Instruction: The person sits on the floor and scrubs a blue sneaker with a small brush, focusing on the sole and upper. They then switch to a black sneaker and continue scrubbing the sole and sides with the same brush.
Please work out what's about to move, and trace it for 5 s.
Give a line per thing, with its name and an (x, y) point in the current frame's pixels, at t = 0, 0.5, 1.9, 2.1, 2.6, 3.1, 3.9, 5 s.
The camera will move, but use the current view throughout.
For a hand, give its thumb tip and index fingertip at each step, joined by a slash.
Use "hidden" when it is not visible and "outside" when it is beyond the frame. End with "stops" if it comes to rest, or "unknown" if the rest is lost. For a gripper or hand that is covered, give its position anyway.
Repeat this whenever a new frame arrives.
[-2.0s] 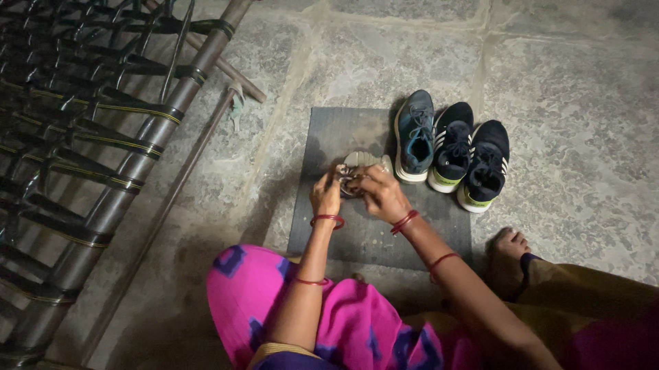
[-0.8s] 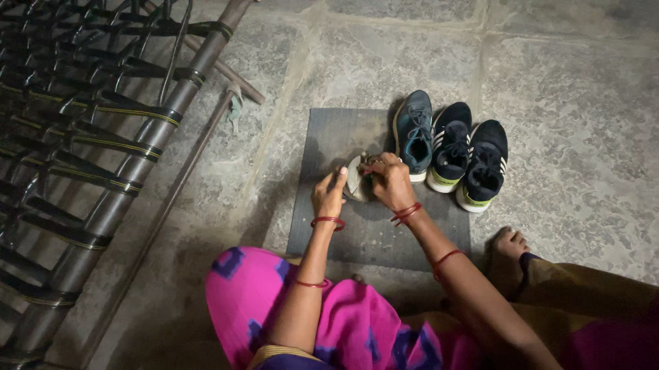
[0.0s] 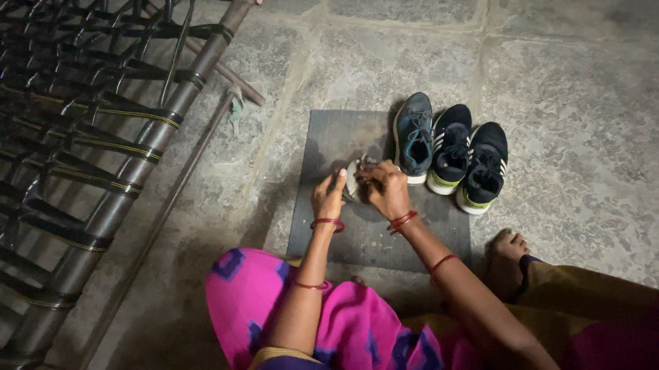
small brown scrubbing rag: (366, 174) (363, 167) (372, 161) (361, 171) (393, 167) (367, 176) (376, 182) (384, 175)
left hand: (343, 171)/(337, 171) (340, 171)/(335, 170) (336, 170)/(327, 173) (343, 173)/(333, 170) (343, 175)/(333, 172) (344, 178)/(320, 176) stops
right hand: (373, 186)/(362, 173) (373, 185)/(362, 164) (381, 176)/(373, 152) (368, 186)/(357, 165) (401, 177)/(396, 161) (381, 194)/(365, 174) (388, 194)/(374, 179) (395, 181)/(384, 171)

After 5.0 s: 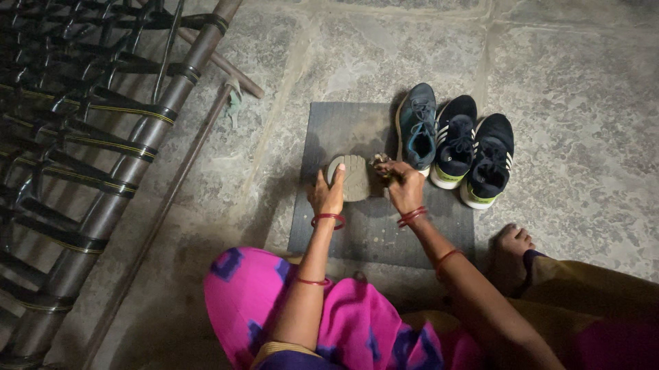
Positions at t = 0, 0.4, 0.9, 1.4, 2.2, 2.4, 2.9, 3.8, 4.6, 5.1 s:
small brown scrubbing rag: (384, 169) (369, 183) (387, 170) (379, 182) (384, 179) (399, 174) (386, 180) (390, 178) (388, 191) (388, 191)
right hand: (395, 175)/(384, 165) (380, 195)/(367, 181) (392, 181)/(386, 164) (392, 190)/(381, 180) (394, 190)/(385, 175) (404, 181)/(399, 163) (393, 191)/(384, 176) (396, 183)/(390, 176) (390, 199)/(386, 192) (394, 203)/(385, 187)

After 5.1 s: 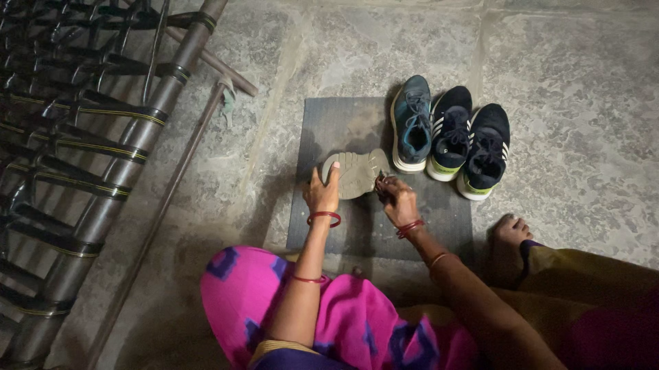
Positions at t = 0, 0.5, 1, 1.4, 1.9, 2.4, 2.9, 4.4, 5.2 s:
small brown scrubbing rag: (383, 186) (394, 179) (407, 196) (430, 175) (373, 163) (367, 178) (381, 183) (364, 180) (375, 185)
left hand: (337, 166)/(314, 166) (337, 166)/(314, 166) (343, 166)/(325, 157) (352, 191)/(361, 170) (356, 177)/(333, 144) (347, 172)/(328, 145) (350, 171)/(324, 151) (347, 173)/(314, 158) (348, 171)/(318, 156)
right hand: (390, 198)/(380, 182) (401, 187)/(396, 172) (409, 199)/(407, 191) (438, 175)/(437, 172) (391, 176)/(380, 165) (374, 192)/(358, 175) (384, 199)/(376, 179) (366, 188)/(365, 168) (382, 189)/(373, 179)

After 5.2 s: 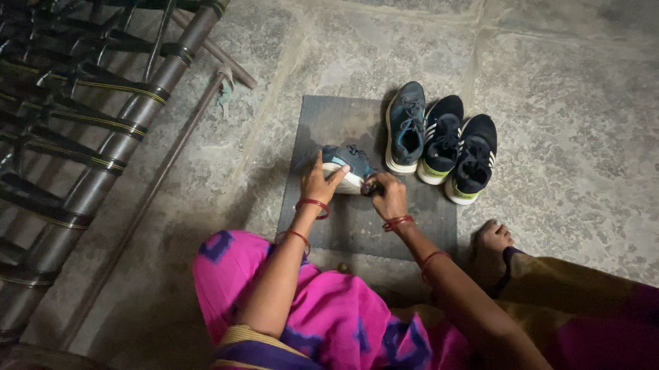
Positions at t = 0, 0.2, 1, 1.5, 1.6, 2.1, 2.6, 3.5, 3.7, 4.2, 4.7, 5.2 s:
blue sneaker with white sole: (348, 169) (347, 170) (353, 173) (347, 174) (347, 174) (358, 175) (349, 174) (358, 176) stops
small brown scrubbing rag: (372, 186) (364, 182) (372, 191) (354, 160) (354, 161) (385, 168) (364, 174) (383, 167) (397, 171) (379, 174) (391, 181) (384, 181)
right hand: (379, 190)/(371, 180) (371, 186)/(357, 174) (376, 192)/(373, 185) (361, 177)/(352, 158) (360, 182)/(352, 162) (393, 175)/(388, 164) (373, 184)/(364, 170) (392, 171)/(387, 165) (396, 175)/(395, 162) (387, 178)/(381, 171) (413, 171)/(401, 167) (390, 191)/(396, 177)

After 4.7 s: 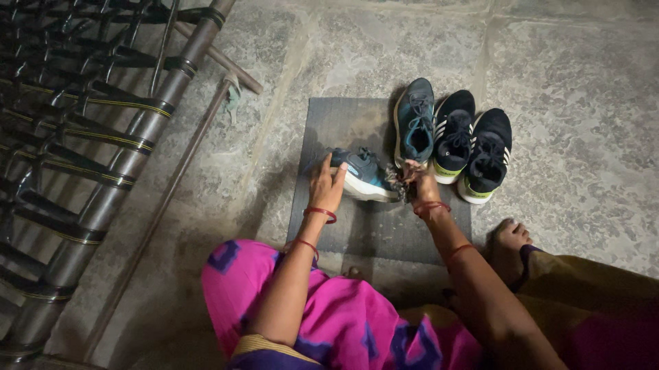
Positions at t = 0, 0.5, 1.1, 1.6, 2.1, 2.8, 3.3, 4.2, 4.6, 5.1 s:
small brown scrubbing rag: (397, 177) (390, 177) (392, 182) (391, 172) (391, 171) (389, 178) (389, 179) (392, 183) (416, 177) (396, 187)
right hand: (419, 165)/(406, 162) (397, 187)/(402, 172) (383, 184)/(390, 176) (386, 176)/(391, 168) (393, 167)/(391, 161) (392, 174)/(388, 167) (391, 186)/(389, 169) (386, 190)/(391, 175) (417, 175)/(413, 168) (399, 189)/(396, 179)

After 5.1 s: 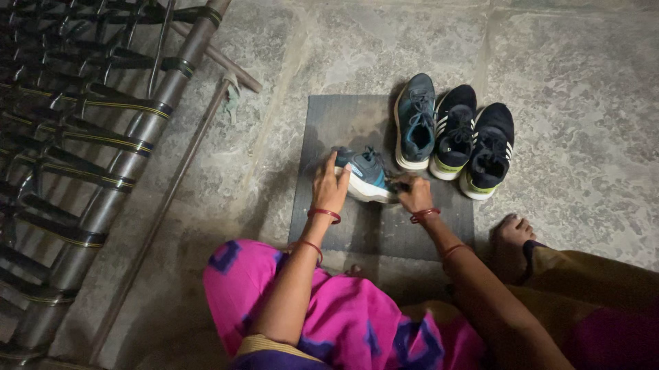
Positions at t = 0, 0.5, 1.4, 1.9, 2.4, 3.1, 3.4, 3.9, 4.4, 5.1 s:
blue sneaker with white sole: (367, 176) (368, 174) (367, 174) (369, 183) (374, 184) (367, 188) (361, 186) (362, 188) (367, 185) (361, 185)
small brown scrubbing rag: (397, 185) (401, 182) (400, 185) (424, 179) (393, 154) (388, 172) (370, 180) (372, 178) (383, 173) (370, 172)
left hand: (349, 168)/(334, 152) (349, 168)/(334, 151) (348, 169)/(333, 151) (358, 197)/(353, 155) (368, 192)/(363, 169) (356, 205)/(346, 149) (358, 203)/(347, 146) stops
right hand: (400, 187)/(397, 177) (404, 186)/(401, 174) (403, 190)/(398, 175) (437, 171)/(433, 166) (405, 160)/(397, 152) (397, 169)/(391, 164) (376, 179)/(365, 170) (375, 178)/(365, 169) (385, 173)/(381, 163) (376, 175)/(367, 161)

